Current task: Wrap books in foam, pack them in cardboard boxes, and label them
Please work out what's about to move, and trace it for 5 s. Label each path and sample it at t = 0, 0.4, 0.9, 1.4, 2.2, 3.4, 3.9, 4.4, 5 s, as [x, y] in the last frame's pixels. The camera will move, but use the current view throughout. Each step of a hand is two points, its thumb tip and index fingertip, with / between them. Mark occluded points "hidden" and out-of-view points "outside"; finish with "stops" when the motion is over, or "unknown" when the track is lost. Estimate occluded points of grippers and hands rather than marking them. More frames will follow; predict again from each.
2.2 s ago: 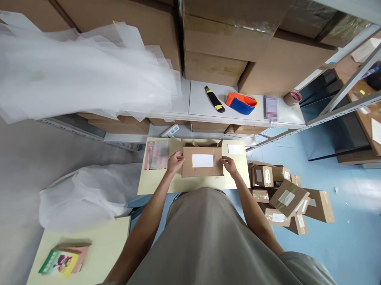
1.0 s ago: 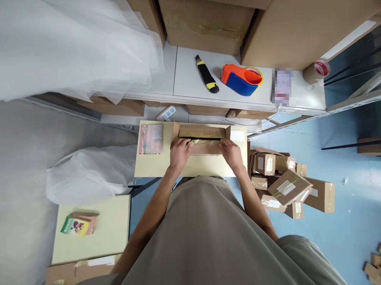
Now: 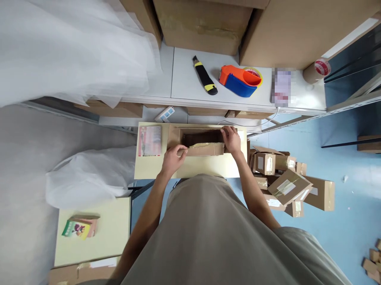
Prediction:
cardboard box with white label: [202, 141] [202, 143] [201, 143] [200, 143] [203, 145] [219, 144] stops
foam-wrapped pink books: [150, 141] [150, 141] [150, 141] [150, 141] [150, 141] [150, 143] [134, 147] [153, 146] [200, 141]
left hand: [185, 151]/[186, 150] [185, 168]/[186, 167] [189, 161]/[186, 153] [189, 156]/[188, 157] [191, 160]/[190, 154] [142, 146]/[143, 146] [125, 147]/[128, 152] [146, 149]/[151, 148] [197, 151]/[198, 139]
right hand: [222, 129]/[221, 128] [222, 122]/[222, 125] [219, 127]/[219, 125] [217, 130]/[216, 132] [222, 132]/[219, 129] [156, 147]/[157, 146] [137, 153]/[143, 150] [163, 151]/[172, 148] [216, 148]/[215, 145]

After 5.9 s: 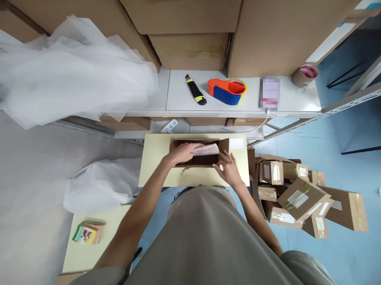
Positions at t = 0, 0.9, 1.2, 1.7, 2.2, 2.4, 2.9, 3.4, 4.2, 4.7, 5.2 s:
foam-wrapped pink books: [204, 150] [196, 153] [196, 153] [196, 153] hidden hidden hidden hidden hidden hidden hidden
orange and blue tape dispenser: [227, 91] [227, 91] [227, 91] [227, 91] [227, 91] [227, 91] [227, 91] [227, 91] [226, 91] [197, 135] [182, 158]
left hand: [195, 154]/[204, 147] [191, 163]/[195, 152] [181, 164]/[169, 150] [192, 170]/[185, 152] [183, 151]/[177, 143] [183, 153]/[177, 145] [182, 151]/[180, 144] [181, 151]/[180, 145] [203, 118]/[206, 114] [189, 149]/[191, 146] [149, 153]/[156, 142]
right hand: [213, 165]/[216, 168] [212, 155]/[212, 152] [211, 141]/[211, 139] [208, 132]/[215, 123] [214, 142]/[213, 138] [217, 151]/[216, 144] [214, 150]/[216, 145] [214, 150]/[215, 146] [224, 101]/[227, 91] [195, 145]/[203, 142] [179, 171]/[188, 161]

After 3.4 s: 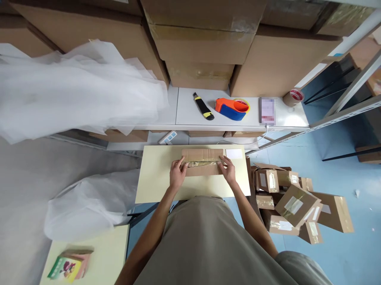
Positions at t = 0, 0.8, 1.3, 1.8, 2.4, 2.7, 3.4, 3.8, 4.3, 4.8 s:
orange and blue tape dispenser: [232, 109] [232, 108] [211, 148] [195, 171] [184, 177] [186, 176] [175, 160] [176, 162] [181, 162] [211, 161]
left hand: [186, 163]/[185, 157] [218, 133]/[220, 129] [204, 162]/[204, 158] [171, 167]/[173, 156] [168, 168]/[171, 170] [175, 169]/[180, 172] [181, 159]/[182, 162] [182, 163]/[180, 157] [191, 167]/[189, 157] [190, 169]/[188, 159]
right hand: [219, 161]/[219, 157] [229, 116]/[232, 108] [209, 158]/[214, 154] [194, 183]/[200, 173] [182, 184]/[194, 177] [181, 181]/[197, 178] [166, 162]/[191, 161] [170, 163]/[189, 164] [174, 166]/[192, 163] [202, 166]/[215, 161]

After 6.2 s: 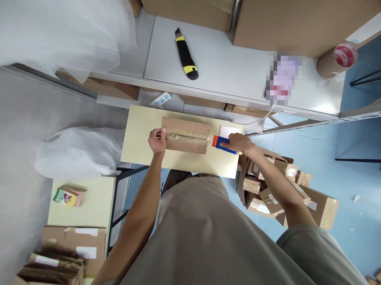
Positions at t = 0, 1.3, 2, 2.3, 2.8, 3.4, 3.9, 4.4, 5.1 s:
cardboard box with white label: [186, 135] [185, 137] [177, 139] [170, 141] [171, 136] stops
orange and blue tape dispenser: [225, 144] [217, 136] [213, 141] [201, 158] [196, 168] [195, 179] [211, 179] [216, 176] [214, 179]
left hand: [163, 128]/[162, 132] [163, 129]/[163, 133] [154, 143]/[157, 139] [152, 156]/[154, 155] [140, 155]/[142, 149] [171, 182]/[175, 179] [197, 185]/[197, 181] [204, 183]/[206, 178] [202, 176]/[201, 177]
right hand: [219, 146]/[229, 143] [216, 135]/[213, 141] [200, 141]/[205, 147] [199, 158]/[199, 159] [191, 172]/[196, 172] [191, 190]/[197, 179] [210, 187]/[214, 176] [214, 184]/[217, 173] [214, 187]/[217, 176]

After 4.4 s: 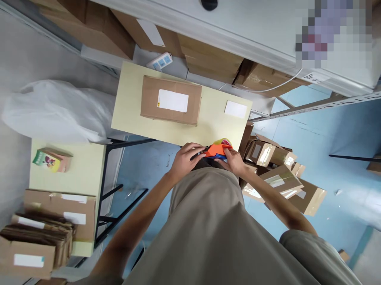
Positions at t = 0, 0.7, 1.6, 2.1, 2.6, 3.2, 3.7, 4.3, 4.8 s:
cardboard box with white label: [171, 101] [171, 101] [171, 101] [171, 101] [171, 101] [188, 98] [189, 99] [193, 97] [195, 103]
orange and blue tape dispenser: [217, 150] [214, 155] [228, 136] [224, 132] [223, 134] [220, 137] [242, 127] [224, 120] [201, 133]
left hand: [205, 154]/[207, 150] [202, 149]/[200, 151] [184, 128]/[185, 129] [182, 123]/[182, 124] [184, 121]/[186, 124] [195, 118]/[190, 115] [196, 118]/[190, 115] [188, 114]/[180, 96] [226, 99]/[207, 82]
right hand: [214, 160]/[217, 149] [214, 163]/[217, 153] [226, 142]/[232, 135] [220, 137]/[228, 131] [220, 138]/[227, 134] [216, 144]/[220, 139] [238, 132]/[243, 129] [221, 126]/[224, 120] [197, 137]/[196, 136]

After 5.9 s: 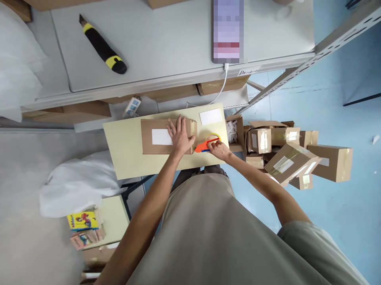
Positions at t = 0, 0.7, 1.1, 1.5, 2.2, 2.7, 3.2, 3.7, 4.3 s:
cardboard box with white label: [168, 136] [164, 136] [162, 137] [159, 137] [151, 150] [151, 150] [162, 141] [165, 141] [147, 153]
orange and blue tape dispenser: [207, 145] [234, 137] [209, 120] [201, 122] [179, 99] [155, 33] stops
left hand: [194, 138]/[185, 117] [187, 145]/[191, 132] [187, 147]/[192, 132] [187, 146]/[190, 132] [179, 124]/[170, 101] [148, 118]/[137, 92] [149, 137]/[144, 130] [145, 120]/[152, 129] [122, 158]/[135, 156]
right hand: [208, 150]/[208, 143] [229, 145]/[233, 138] [207, 128]/[210, 119] [197, 128]/[202, 123] [181, 112]/[189, 99] [161, 48]/[155, 20] [196, 141]/[196, 142] [195, 139]/[187, 144] [174, 149]/[171, 146]

